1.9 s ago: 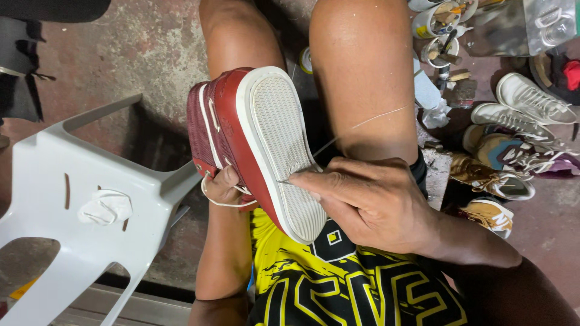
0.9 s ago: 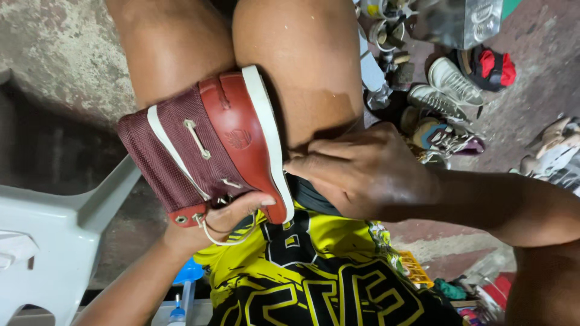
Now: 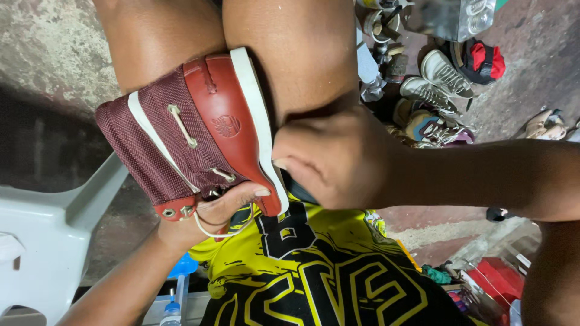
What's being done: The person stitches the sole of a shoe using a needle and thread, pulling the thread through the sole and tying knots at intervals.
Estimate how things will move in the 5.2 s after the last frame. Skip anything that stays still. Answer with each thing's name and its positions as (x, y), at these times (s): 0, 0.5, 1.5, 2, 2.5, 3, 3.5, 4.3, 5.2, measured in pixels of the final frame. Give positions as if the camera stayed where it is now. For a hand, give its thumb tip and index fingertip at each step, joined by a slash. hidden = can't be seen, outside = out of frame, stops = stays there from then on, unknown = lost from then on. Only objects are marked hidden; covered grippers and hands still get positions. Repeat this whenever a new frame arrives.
red and maroon boot with white sole: (199, 134) (230, 136) (247, 142) (248, 148) (230, 140) (218, 126) (211, 121) (213, 134) (236, 127)
wooden-handled stitching awl: hidden (335, 151) (345, 144) (348, 147) (305, 153) (299, 155) (323, 140) (355, 122) (349, 162)
white stitching thread: hidden (147, 209) (131, 151) (147, 155) hidden hidden hidden (319, 134) (350, 167)
left hand: (261, 194)/(261, 182) (177, 224)/(155, 205) (12, 180)/(22, 176) (203, 177)/(201, 173) (208, 167)/(213, 146) (218, 179)/(210, 143) (219, 183)/(211, 141) (196, 167)/(182, 131) (299, 166)/(310, 140)
right hand: (285, 162)/(287, 159) (311, 150)/(307, 148) (318, 147)/(311, 140) (327, 152)/(313, 145) (318, 157)/(306, 150) (314, 158)/(302, 148) (302, 159)/(310, 144) (347, 125)/(391, 123) (322, 202)/(312, 156)

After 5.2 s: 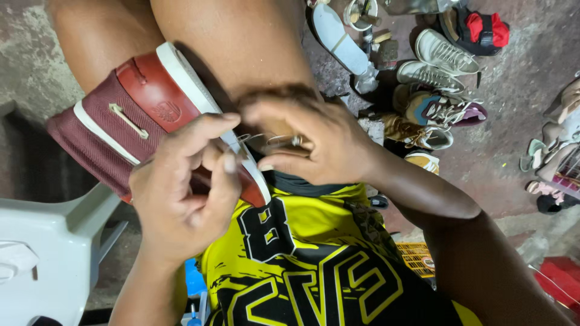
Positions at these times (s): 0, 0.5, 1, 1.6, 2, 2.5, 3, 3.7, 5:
red and maroon boot with white sole: (150, 118) (142, 128) (140, 133) (144, 121) (163, 139) (156, 155) (163, 145) (151, 145) (175, 155)
wooden-handled stitching awl: (297, 141) (269, 151) (281, 146) (294, 140) (268, 147) (263, 149) (266, 144) (261, 141) (270, 114)
white stitching thread: (261, 139) (234, 148) (298, 95) (258, 138) (262, 133) (261, 144) (267, 141) (263, 135) (271, 67)
left hand: (231, 149)/(228, 121) (269, 175)/(232, 95) (267, 183)/(223, 92) (213, 193)/(181, 157) (182, 194)/(173, 164) (69, 168)/(85, 206) (137, 172)/(133, 198) (111, 201)/(108, 187) (200, 206)/(168, 166)
right hand: (273, 183)/(261, 141) (248, 158)/(254, 147) unknown

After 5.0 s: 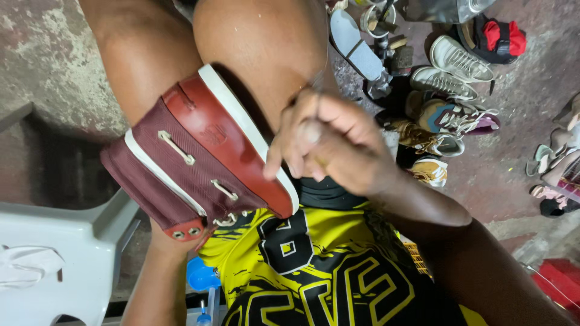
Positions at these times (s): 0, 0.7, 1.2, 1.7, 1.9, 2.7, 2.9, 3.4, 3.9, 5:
red and maroon boot with white sole: (199, 158) (204, 151) (207, 164) (207, 184) (209, 184) (206, 140) (204, 135) (197, 132) (192, 133) (213, 148)
wooden-handled stitching awl: (317, 136) (307, 138) (308, 181) (246, 222) (247, 225) (271, 152) hidden hidden hidden (322, 131)
white stitching thread: (313, 83) (284, 117) (309, 104) stops
left hand: (220, 209)/(190, 168) (168, 201)/(170, 154) (164, 175)/(155, 130) (168, 193)/(167, 146) (170, 191)/(166, 144) (258, 186)/(238, 163) (266, 181)/(244, 151) (257, 179)/(248, 158) (258, 176)/(243, 159) (210, 192)/(205, 180)
right hand: (309, 126)/(306, 149) (300, 110)/(285, 134) (326, 177)/(302, 167) (283, 219)/(250, 212) (286, 217)/(253, 213) (298, 162)/(274, 145) (292, 153)/(269, 137) (280, 152)/(266, 138) (273, 148)/(270, 142) (292, 140)/(288, 136)

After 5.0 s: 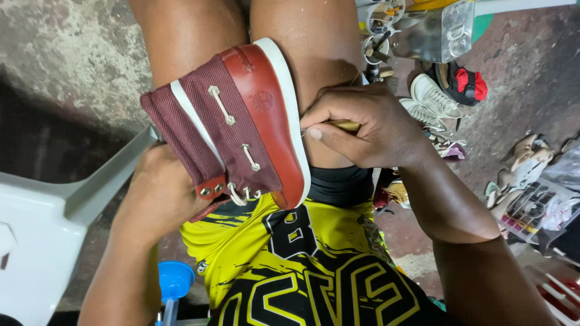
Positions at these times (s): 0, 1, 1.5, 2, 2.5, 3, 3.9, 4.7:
red and maroon boot with white sole: (236, 129) (228, 126) (227, 128) (223, 126) (229, 124) (234, 108) (234, 120) (226, 123)
wooden-handled stitching awl: (340, 126) (297, 135) (314, 126) (330, 117) (344, 109) (354, 127) (392, 153) hidden
white stitching thread: (328, 102) (328, 102) (328, 102) (297, 133) (308, 125) (307, 126) (319, 148) (348, 123)
left hand: (220, 176)/(217, 162) (227, 164)/(208, 119) (227, 163)/(222, 122) (218, 162)/(214, 122) (220, 160)/(203, 108) (306, 163)/(292, 144) (307, 156)/(335, 115) (322, 170)/(315, 87)
right hand: (310, 131)/(307, 127) (312, 137)/(299, 128) (309, 140)/(299, 130) (299, 144)/(314, 128) (325, 124)/(369, 112) (329, 136)/(364, 129) (356, 157)/(357, 153) unknown

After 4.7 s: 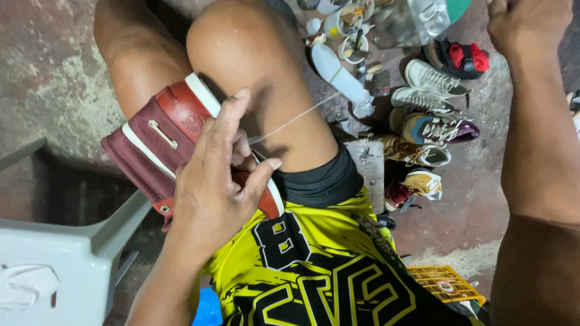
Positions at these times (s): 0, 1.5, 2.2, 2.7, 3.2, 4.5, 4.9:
red and maroon boot with white sole: (172, 136) (211, 146) (202, 156) (203, 155) (242, 149) (203, 161) (200, 168)
wooden-handled stitching awl: hidden (284, 137) (276, 139) (273, 138) (286, 135) (286, 95) (255, 74)
white stitching thread: (295, 118) (270, 128) (270, 138) (123, 194) hidden (294, 36) (278, 57)
left hand: (277, 166)/(238, 90) (209, 177)/(204, 168) (131, 174)/(106, 205) (29, 194)/(33, 191) (232, 175)/(227, 170) (221, 162)/(196, 126) (216, 168)/(203, 141)

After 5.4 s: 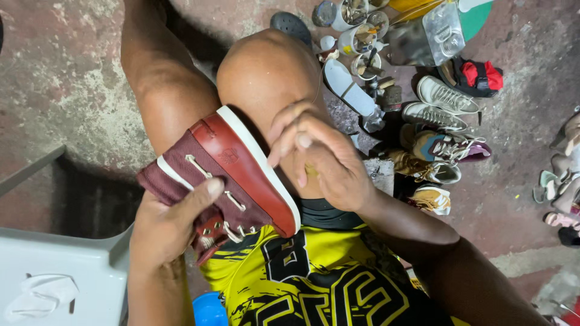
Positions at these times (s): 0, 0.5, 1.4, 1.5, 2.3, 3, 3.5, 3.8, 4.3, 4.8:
red and maroon boot with white sole: (225, 181) (231, 207) (222, 191) (221, 183) (211, 155) (214, 158) (230, 179) (234, 179) (227, 177) (220, 171)
wooden-handled stitching awl: (310, 165) (269, 225) (272, 200) (271, 185) (257, 153) (288, 159) (311, 163) (316, 159) (315, 163) (268, 167)
white stitching thread: (299, 124) (296, 152) (296, 152) (296, 152) hidden hidden (139, 208) (192, 186) (279, 152) (294, 131)
left hand: (210, 187)/(208, 150) (184, 216)/(185, 173) (235, 225)/(219, 176) (249, 219)/(234, 177) (247, 189)/(243, 174) (255, 190)/(244, 170) (91, 200)/(108, 204) (196, 211)/(196, 195) (162, 182)/(172, 188) (217, 192)/(204, 157)
right hand: (304, 138)/(289, 152) (298, 229)/(274, 219) (302, 207)/(277, 192) (302, 191)/(278, 179) (275, 159)/(262, 157) (262, 166)/(262, 163) (288, 166)/(282, 165) (295, 165)/(294, 164) (291, 168)/(282, 164) (282, 174)/(271, 167)

